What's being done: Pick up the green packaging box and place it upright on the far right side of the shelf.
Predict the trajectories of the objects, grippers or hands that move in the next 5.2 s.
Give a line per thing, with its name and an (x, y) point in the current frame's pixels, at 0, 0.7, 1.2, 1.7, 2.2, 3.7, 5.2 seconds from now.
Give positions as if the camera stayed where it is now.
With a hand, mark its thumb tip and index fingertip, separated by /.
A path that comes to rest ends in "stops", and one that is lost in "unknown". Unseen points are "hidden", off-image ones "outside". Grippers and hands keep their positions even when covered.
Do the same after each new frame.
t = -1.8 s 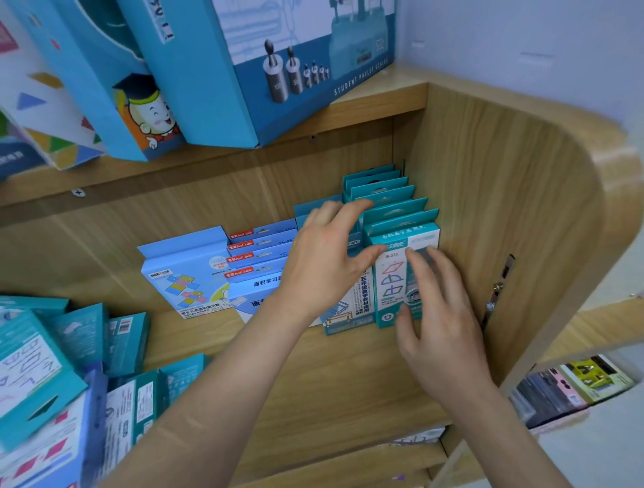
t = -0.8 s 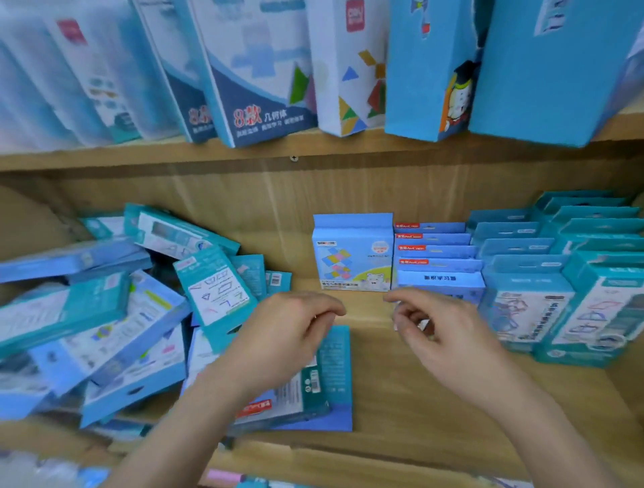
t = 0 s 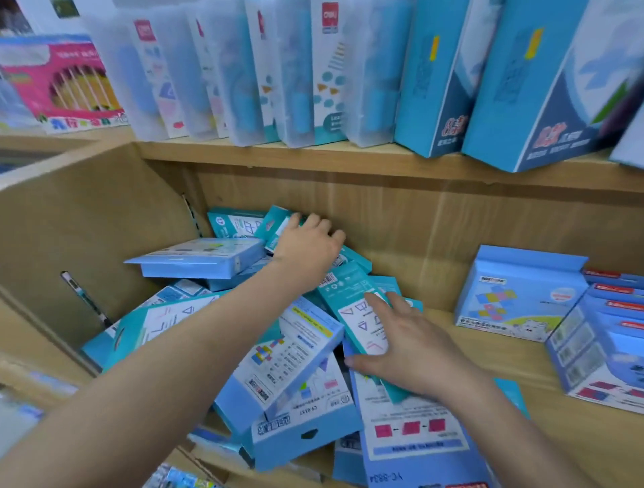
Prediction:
green geometry kit box: (364, 322) (463, 308) (456, 334) (509, 301) outside outside outside
green geometry kit box: (302, 241) (330, 241) (379, 332) (425, 315) (487, 322) outside outside
left hand: (319, 255)/(333, 233) (302, 247)/(309, 221) (340, 302)/(391, 281) (399, 292)/(432, 255) (457, 293)/(486, 276) outside outside
right hand: (344, 356)/(364, 285) (486, 327)/(443, 296) (513, 339)/(445, 322) (623, 304)/(493, 276) outside outside outside

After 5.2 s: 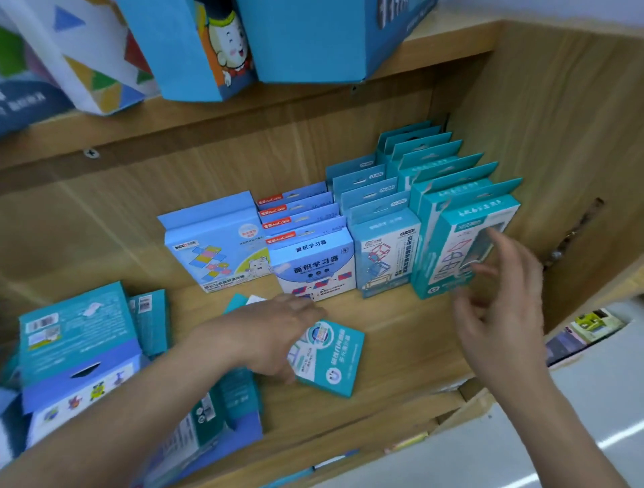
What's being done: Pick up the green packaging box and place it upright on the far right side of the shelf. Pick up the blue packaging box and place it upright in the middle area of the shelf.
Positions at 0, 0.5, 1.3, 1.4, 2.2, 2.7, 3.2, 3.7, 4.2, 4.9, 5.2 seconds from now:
green geometry kit box: (465, 241) (455, 262) (520, 194) stops
green geometry kit box: (307, 347) (320, 342) (477, 265) (478, 261) (466, 252) (471, 252) (481, 260) (474, 263) (457, 285) stops
left hand: (298, 374)/(331, 308) (292, 370)/(345, 320) (451, 251)/(495, 232) (426, 243)/(480, 209) (449, 301)/(430, 277) (452, 297)/(427, 278) (456, 294)/(423, 272) (451, 294)/(442, 292) (440, 301)/(424, 291) (30, 433)/(64, 409) outside
right hand: (456, 289)/(484, 230) (452, 299)/(489, 237) (450, 302)/(500, 239) (442, 297)/(502, 236) (476, 246)/(497, 189) (480, 258)/(492, 201) (510, 278)/(503, 234) (512, 290)/(507, 254) (501, 305)/(489, 270) (212, 354)/(173, 340) (70, 363)/(83, 320)

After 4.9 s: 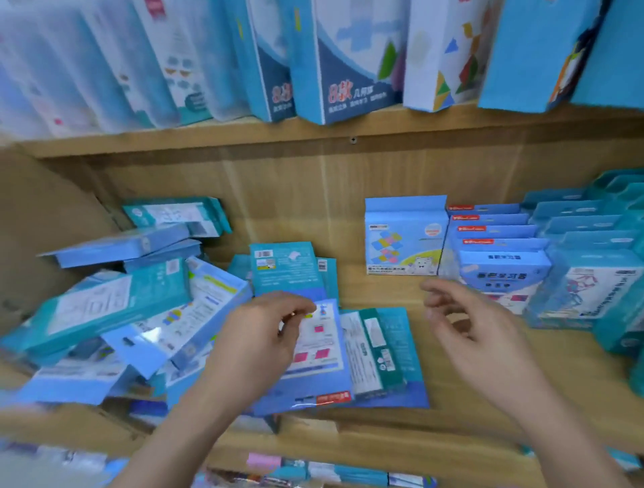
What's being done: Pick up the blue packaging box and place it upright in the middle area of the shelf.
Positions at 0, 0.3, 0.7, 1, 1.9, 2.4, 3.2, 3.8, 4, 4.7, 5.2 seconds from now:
blue-teal Deli math box with window: (286, 270) (286, 270) (292, 274) (291, 260) (271, 235) (316, 237) (365, 245) (308, 229) (314, 239) (322, 240) (303, 207)
blue-teal Deli math box with window: (328, 277) (328, 277) (328, 277) (328, 277) (328, 277) (328, 277) (305, 274) (259, 260) (250, 260) (246, 247) (277, 248)
left hand: (298, 318)/(313, 312) (207, 282)/(228, 274) (270, 264)/(266, 256) (245, 241)/(264, 243) (249, 213)/(255, 215) (302, 236)/(299, 217) (279, 246)/(288, 246) (245, 236)/(250, 236) (241, 233)/(243, 234) (253, 220)/(249, 229) (295, 222)/(294, 229)
right hand: (425, 313)/(415, 289) (303, 285)/(310, 258) (298, 272)/(309, 260) (302, 229)/(302, 243) (306, 226)/(304, 196) (353, 255)/(375, 189) (378, 252)/(387, 227) (320, 228)/(319, 208) (326, 231)/(332, 210) (368, 249)/(355, 234) (307, 246)/(292, 209)

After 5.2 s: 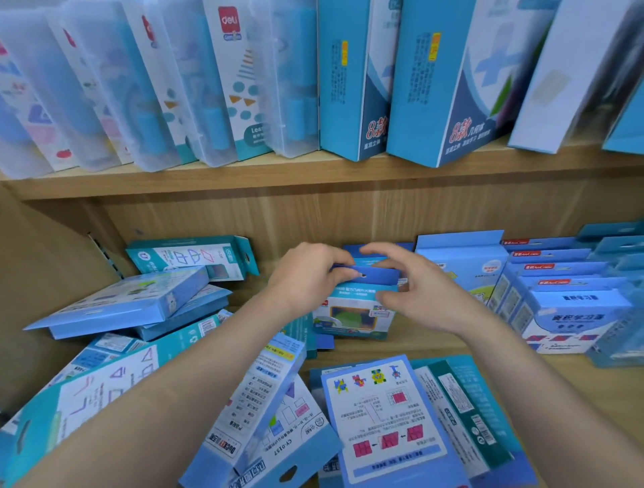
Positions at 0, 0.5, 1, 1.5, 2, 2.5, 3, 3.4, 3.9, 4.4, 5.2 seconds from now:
blue-teal Deli math box with window: (357, 304) (402, 313) (403, 310) (401, 310) (394, 308) (375, 293) (390, 261) stops
blue-teal Deli math box with window: (307, 334) (307, 334) (322, 326) (298, 280) (305, 285) (312, 278) (381, 297) (399, 308) (389, 305) (388, 304) (388, 299)
left hand: (358, 267)/(353, 273) (337, 293)/(344, 300) (331, 312)/(320, 306) (259, 246)/(268, 239) (281, 248)/(292, 250) (287, 239)/(300, 244) (360, 260)/(370, 259) (383, 271)/(386, 266) (366, 314)/(359, 295) (364, 311)/(366, 297) (352, 394)/(372, 398)
right hand: (375, 295)/(358, 252) (422, 281)/(419, 282) (412, 311)/(417, 274) (414, 310)/(415, 272) (412, 302)/(407, 267) (401, 292)/(395, 252) (454, 265)/(440, 261) (411, 294)/(407, 293) (398, 293)/(395, 277) (417, 300)/(403, 281) (456, 415)/(442, 386)

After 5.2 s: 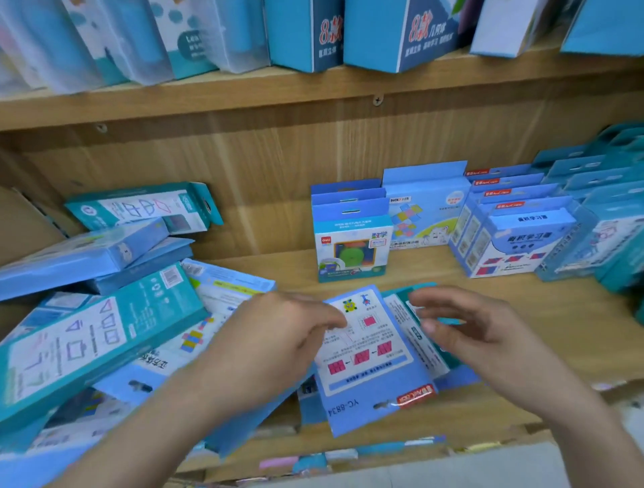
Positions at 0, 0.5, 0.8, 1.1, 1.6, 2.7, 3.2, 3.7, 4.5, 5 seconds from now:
blue area-learning kit box: (364, 354) (362, 340) (366, 287) (409, 291) (533, 323) (532, 258) stops
white and teal function ruler box: (421, 332) (421, 332) (421, 332) (421, 332) (421, 332) (421, 332) (421, 332) (421, 332) (453, 331) (463, 311)
left hand: (323, 319)/(342, 321) (373, 397)/(384, 358) (341, 293)/(352, 309) (366, 286)/(388, 279) (536, 336)/(493, 318) (516, 249)/(497, 230) (524, 249)/(496, 231) (465, 352)/(463, 337) (448, 349)/(425, 306) (428, 364)/(409, 328)
right hand: (421, 326)/(407, 303) (430, 394)/(423, 360) (481, 379)/(484, 310) (562, 374)/(513, 286) (611, 336)/(571, 290) (569, 287)/(584, 244) (578, 252)/(592, 256) (523, 313)/(528, 301) (456, 350)/(455, 318) (504, 325)/(473, 306)

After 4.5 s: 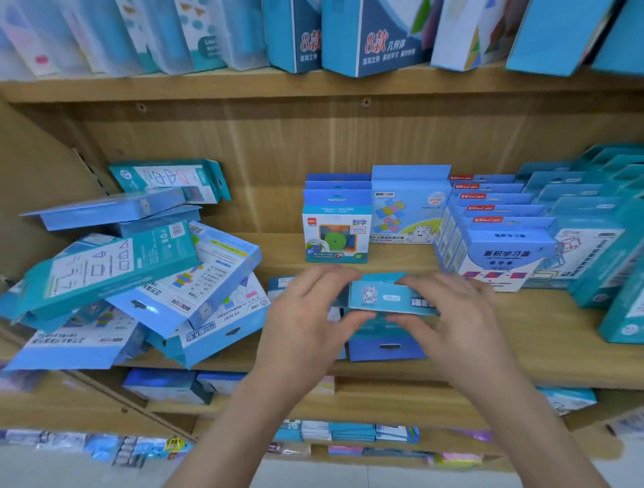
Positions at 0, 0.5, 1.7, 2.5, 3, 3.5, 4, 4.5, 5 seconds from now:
blue-teal Deli math box with window: (337, 228) (337, 228) (337, 228) (331, 221) (331, 219) (321, 220) stops
white and teal function ruler box: (387, 297) (394, 279) (249, 183) (279, 200) (276, 202) (258, 197) stops
blue-teal Deli math box with window: (385, 339) (385, 339) (385, 339) (385, 339) (385, 339) (385, 339) (394, 308) (402, 315) (408, 312)
left hand: (372, 304)/(359, 267) (356, 315)/(350, 289) (226, 146)/(226, 151) (271, 190)/(255, 174) (267, 188)/(265, 173) (313, 220)/(323, 222) (370, 359)/(372, 314) (367, 259)/(360, 271) (377, 269)/(376, 265)
right hand: (389, 314)/(395, 289) (421, 291)/(409, 279) (345, 207)/(341, 171) (329, 214)/(329, 175) (354, 214)/(370, 189) (368, 299)/(372, 253) (395, 337)/(379, 305) (399, 287)/(418, 239) (418, 304)/(438, 270)

